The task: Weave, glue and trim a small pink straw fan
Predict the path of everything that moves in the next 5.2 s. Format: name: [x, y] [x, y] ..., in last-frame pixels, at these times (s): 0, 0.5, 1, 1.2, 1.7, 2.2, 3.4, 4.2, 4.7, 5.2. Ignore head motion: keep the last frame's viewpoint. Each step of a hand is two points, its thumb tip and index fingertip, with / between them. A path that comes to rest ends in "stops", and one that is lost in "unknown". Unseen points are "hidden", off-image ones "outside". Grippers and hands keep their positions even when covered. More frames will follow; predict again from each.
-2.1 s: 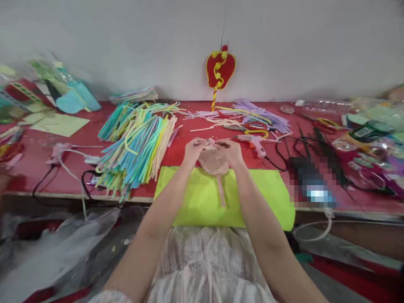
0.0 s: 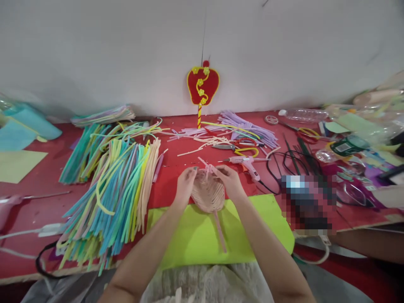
left hand: [197, 169]/[199, 170] [208, 176]/[209, 173] [204, 174]/[206, 173] [204, 174]/[205, 174] [204, 178]/[208, 175] [203, 176]/[203, 175] [201, 176]/[203, 174] [204, 177]/[205, 176] [204, 177]/[204, 177] [201, 175]/[203, 175]
right hand: [214, 169]/[213, 170] [211, 167]/[210, 171] [211, 169]/[208, 171] [209, 171]/[208, 172] [209, 172]/[208, 173] [210, 172]/[210, 174] [208, 173]/[209, 175] stops

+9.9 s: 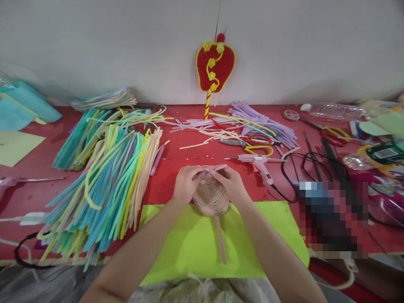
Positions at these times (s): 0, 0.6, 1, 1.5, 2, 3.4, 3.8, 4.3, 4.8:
left hand: [205, 173]/[207, 171] [205, 170]/[204, 170] [210, 175]/[210, 175] [208, 173]/[208, 171] [211, 178]/[213, 176] [211, 178]/[209, 176] [211, 176]/[208, 176] [214, 181]/[209, 173] [212, 180]/[208, 173]
right hand: [212, 173]/[211, 172] [212, 172]/[210, 171] [213, 173]/[212, 173] [212, 172]/[212, 173] [213, 172]/[213, 173] [216, 169]/[217, 173] [217, 168]/[218, 172] stops

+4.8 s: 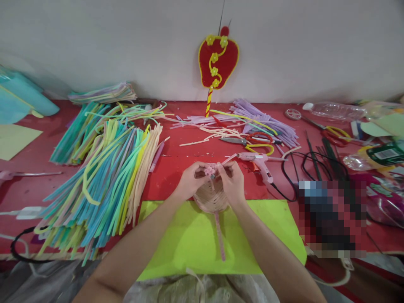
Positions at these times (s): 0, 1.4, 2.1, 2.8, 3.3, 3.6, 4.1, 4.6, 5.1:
left hand: [212, 177]/[208, 170] [209, 174]/[208, 166] [210, 171]/[208, 166] [208, 170]/[210, 174] [208, 172]/[211, 177] [207, 172]/[210, 177] [209, 172]/[210, 179] stops
right hand: [220, 165]/[221, 170] [213, 169]/[213, 170] [213, 169]/[212, 171] [210, 171]/[209, 177] stops

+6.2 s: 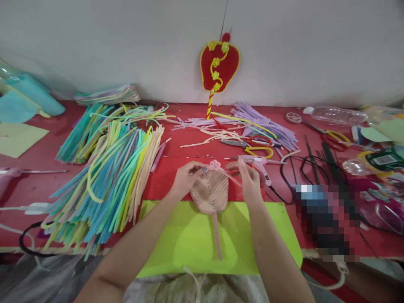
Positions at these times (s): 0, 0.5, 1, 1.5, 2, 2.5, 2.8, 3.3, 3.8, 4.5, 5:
pink pipe cleaner flower with bead: [205, 169] [211, 169] [213, 177] [210, 183] [208, 189] [208, 183] [211, 176] stops
left hand: [203, 170]/[203, 169] [209, 165]/[211, 163] [201, 182]/[203, 180] [196, 184]/[199, 183] [197, 183]/[198, 183] [195, 177]/[197, 177] [189, 166]/[182, 154] [209, 175]/[209, 174] [210, 178]/[210, 179] [208, 178]/[209, 179] [207, 178]/[208, 180]
right hand: [239, 161]/[229, 170] [220, 180]/[218, 178] [217, 175]/[216, 177] [214, 175]/[215, 177] [213, 177]/[214, 178] [217, 174]/[216, 172] [225, 167]/[225, 167] [222, 168]/[221, 167] [217, 172]/[217, 179] [217, 172]/[212, 173] [216, 174]/[211, 168]

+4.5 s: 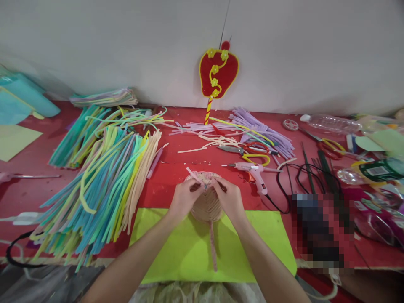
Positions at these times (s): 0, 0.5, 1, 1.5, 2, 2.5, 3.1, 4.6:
pink pipe cleaner flower with bead: [206, 185] [205, 186] [207, 187] [207, 187] [207, 186] [204, 188] [206, 187] [211, 178]

